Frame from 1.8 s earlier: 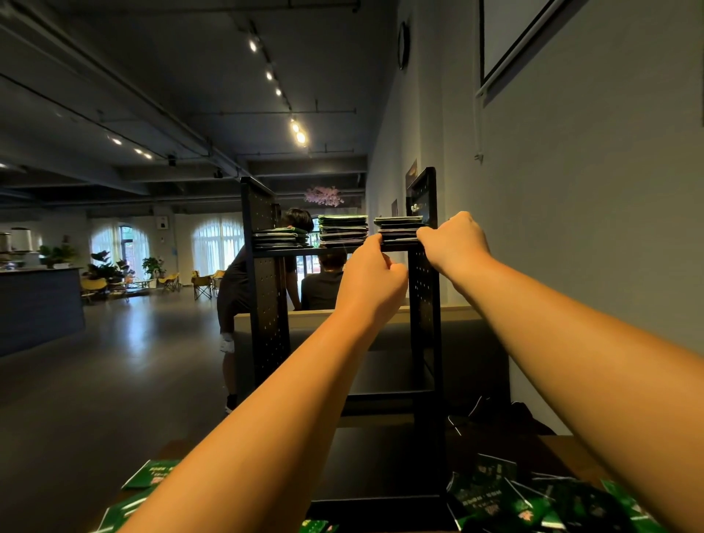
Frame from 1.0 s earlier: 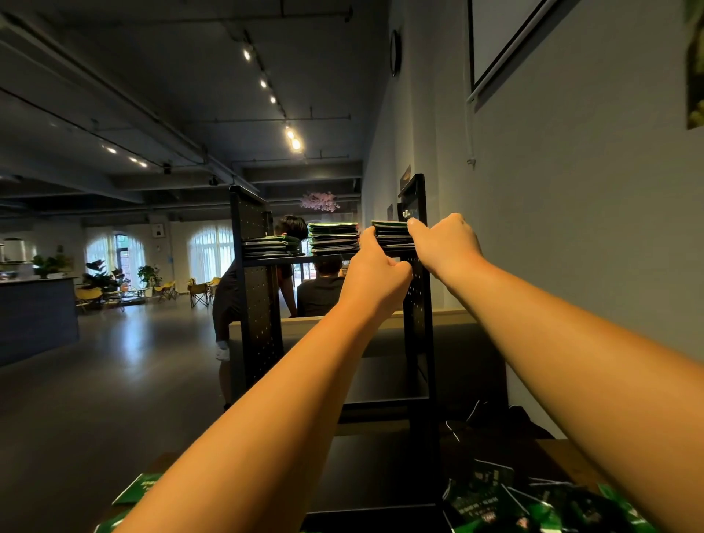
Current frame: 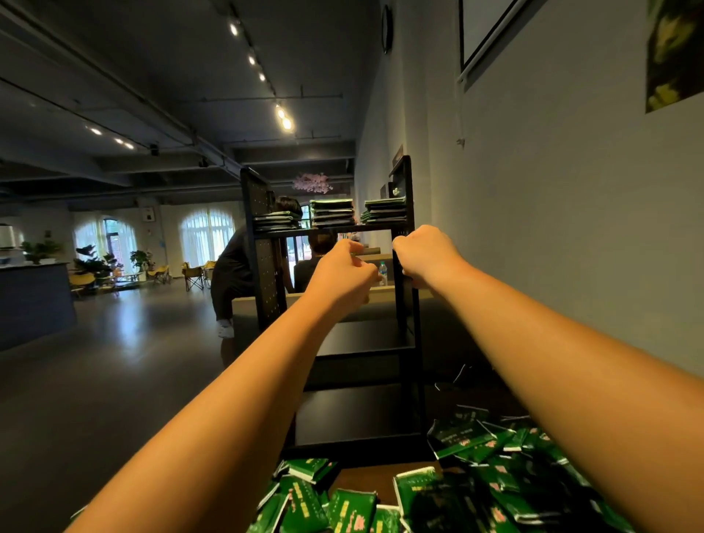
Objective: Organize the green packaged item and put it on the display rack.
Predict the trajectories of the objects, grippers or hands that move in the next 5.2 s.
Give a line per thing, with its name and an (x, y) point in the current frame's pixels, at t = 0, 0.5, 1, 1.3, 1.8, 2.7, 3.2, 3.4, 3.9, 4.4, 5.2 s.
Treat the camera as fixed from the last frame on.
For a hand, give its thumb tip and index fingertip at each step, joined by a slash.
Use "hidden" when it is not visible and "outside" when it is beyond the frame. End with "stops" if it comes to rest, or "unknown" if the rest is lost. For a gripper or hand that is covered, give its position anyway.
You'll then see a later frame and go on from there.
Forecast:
stack of green packets: hidden outside outside outside (354, 498) (357, 523) outside outside (333, 529) (341, 521) (386, 501)
left hand: (372, 269)/(359, 245) (357, 436)/(364, 429) outside outside (324, 497)/(333, 476) outside/(306, 510) (286, 477)/(292, 445) (303, 475)/(300, 451) (278, 474)/(304, 477) outside/(342, 503) outside
right hand: (400, 242)/(401, 256) (396, 388)/(398, 391) (387, 521)/(362, 506) (392, 530)/(360, 510) (359, 516)/(355, 497) (352, 524)/(363, 528) outside/(317, 507) outside/(325, 510) outside/(339, 517) outside/(354, 514) (380, 508)/(420, 483)

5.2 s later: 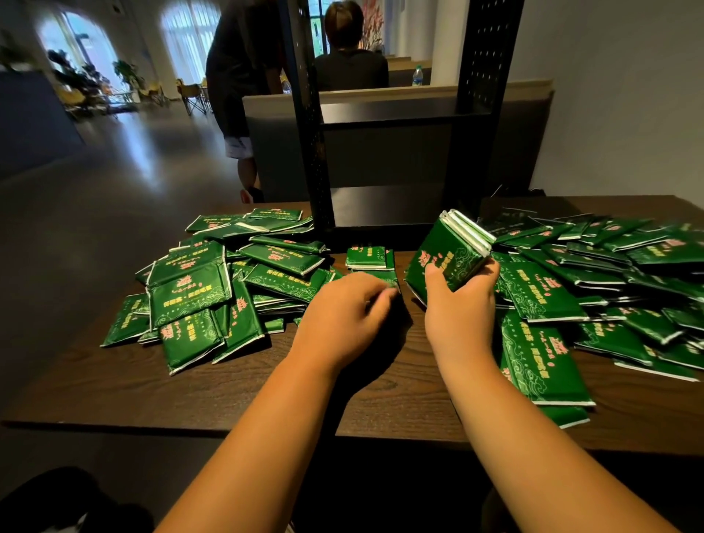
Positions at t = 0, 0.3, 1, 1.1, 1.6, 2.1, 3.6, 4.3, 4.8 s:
stack of green packets: (448, 256) (441, 263) (391, 274) (394, 276) (396, 277) (414, 264) (370, 62) (334, 90) (329, 98)
left hand: (388, 288)/(388, 293) (330, 247)/(349, 260) (371, 247)/(373, 229) (375, 241)/(387, 232) (374, 246)/(376, 235) (391, 324)/(389, 237) (374, 107)/(343, 65) (323, 102)/(306, 120) (326, 107)/(306, 133)
right hand: (436, 265)/(478, 250) (425, 269)/(459, 260) (385, 301)/(397, 269) (382, 304)/(400, 270) (380, 299)/(409, 261) (394, 265)/(414, 263) (373, 62)/(380, 78) (343, 71)/(356, 85) (352, 73)/(357, 90)

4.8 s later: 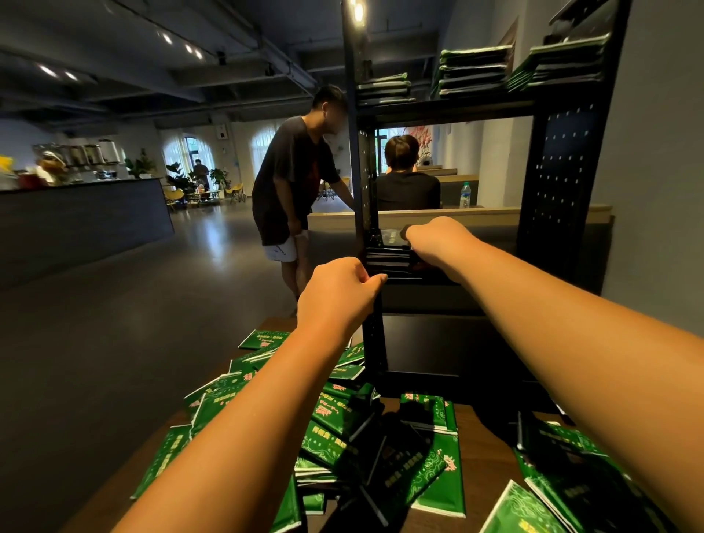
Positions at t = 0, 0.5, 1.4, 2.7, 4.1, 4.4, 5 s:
stack of green packets: (424, 411) (424, 411) (434, 416) (421, 283) (382, 71) (384, 80) (384, 78)
left hand: (387, 268)/(366, 289) (393, 303)/(379, 317) (431, 444)/(418, 432) (404, 305)/(409, 280) (366, 72)/(357, 52) (357, 58)/(361, 56) (370, 111)/(377, 105)
right hand: (412, 233)/(417, 246) (427, 243)/(424, 250) (431, 403)/(444, 413) (439, 299)/(434, 305) (388, 41)/(407, 60) (397, 62)/(401, 76) (417, 64)/(403, 77)

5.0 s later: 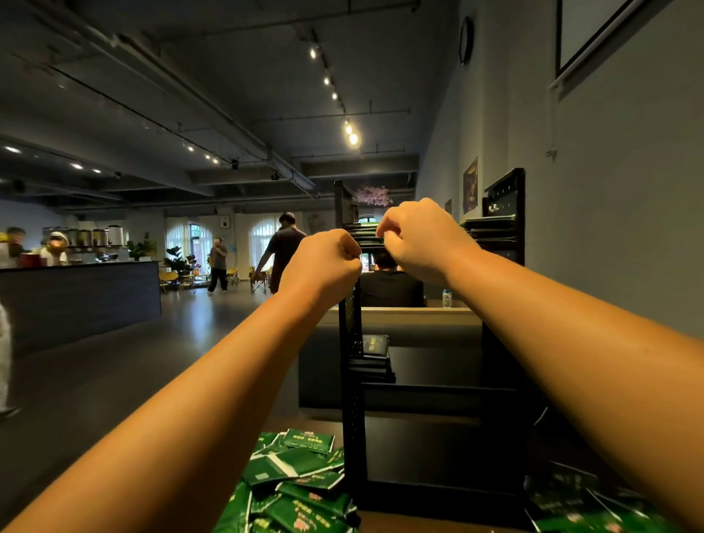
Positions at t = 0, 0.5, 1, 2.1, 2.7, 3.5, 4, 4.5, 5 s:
stack of green packets: outside outside outside outside (410, 510) (430, 502) outside (425, 530) (435, 420)
left hand: (353, 257)/(359, 251) (380, 435)/(382, 438) outside outside/(374, 528) (346, 523)/(356, 494) outside (408, 513)/(388, 503) outside/(414, 520) (429, 460)/(445, 445)
right hand: (387, 230)/(378, 234) (416, 412)/(400, 418) outside outside (417, 523)/(420, 514) (436, 530)/(435, 522) outside outside (443, 438)/(442, 428)

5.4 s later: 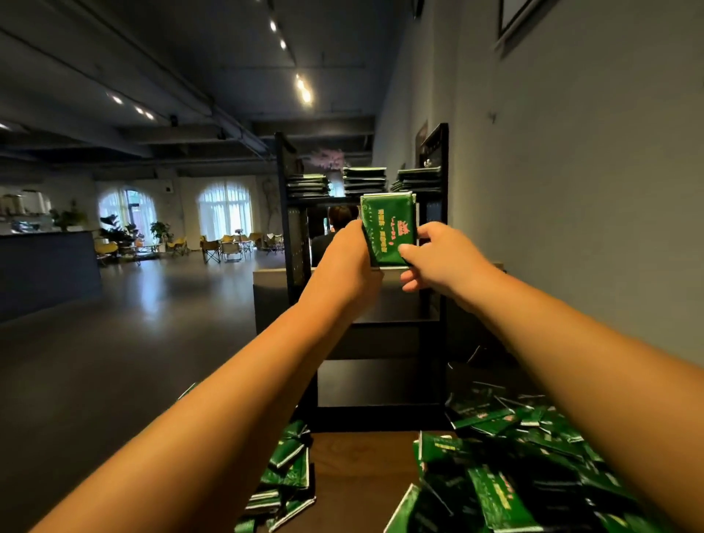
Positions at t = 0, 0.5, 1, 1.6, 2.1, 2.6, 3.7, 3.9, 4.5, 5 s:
stack of green packets: (389, 229) (415, 120) (411, 133) (409, 160) (411, 168) (414, 168) (414, 168) (414, 168) hidden hidden
stack of green packets: hidden hidden hidden hidden hidden hidden (264, 447) (264, 447) (284, 447) (296, 419)
left hand: (383, 261)/(393, 242) (407, 154)/(399, 138) (398, 161)/(385, 143) (393, 156)/(389, 151) (385, 160)/(381, 142) (384, 165)/(381, 153) (249, 404)/(258, 399) (227, 471)/(241, 427) (268, 465)/(281, 415) (282, 424)/(277, 419)
right hand: (403, 249)/(404, 242) (441, 148)/(430, 144) (435, 132)/(431, 132) (426, 151)/(409, 147) (430, 166)/(415, 162) (430, 163)/(412, 155) (317, 376)/(304, 387) (306, 427)/(284, 417) (301, 465)/(288, 426) (312, 439)/(333, 402)

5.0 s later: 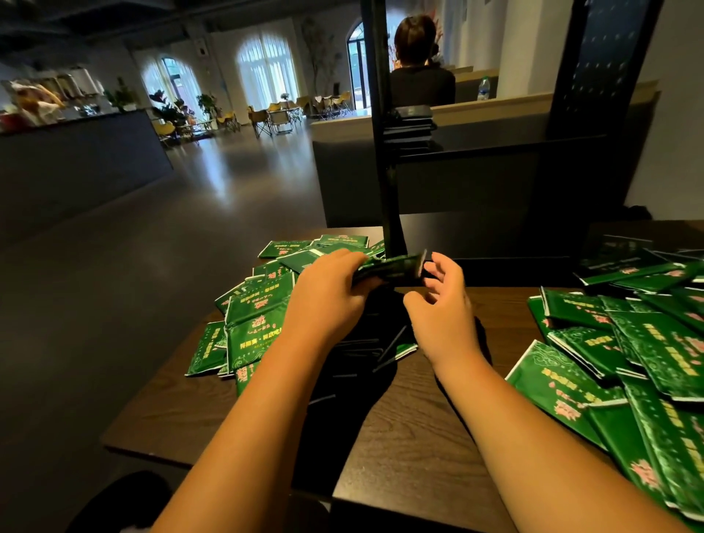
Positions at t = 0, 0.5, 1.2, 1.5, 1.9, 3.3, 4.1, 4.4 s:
stack of green packets: (391, 270) (422, 256) (404, 266) (423, 273) (426, 273) (445, 290) (468, 168) (504, 42)
left hand: (374, 276)/(367, 271) (420, 266)/(397, 246) (384, 260)/(374, 256) (389, 262)/(410, 269) (406, 285)/(407, 257) (428, 321)/(411, 254) (478, 225)/(472, 156) (528, 133)/(555, 48)
right hand: (410, 293)/(431, 254) (441, 271)/(446, 262) (452, 263)/(442, 258) (441, 266)/(446, 261) (429, 276)/(436, 255) (450, 297)/(442, 268) (467, 168)/(470, 154) (496, 81)/(479, 71)

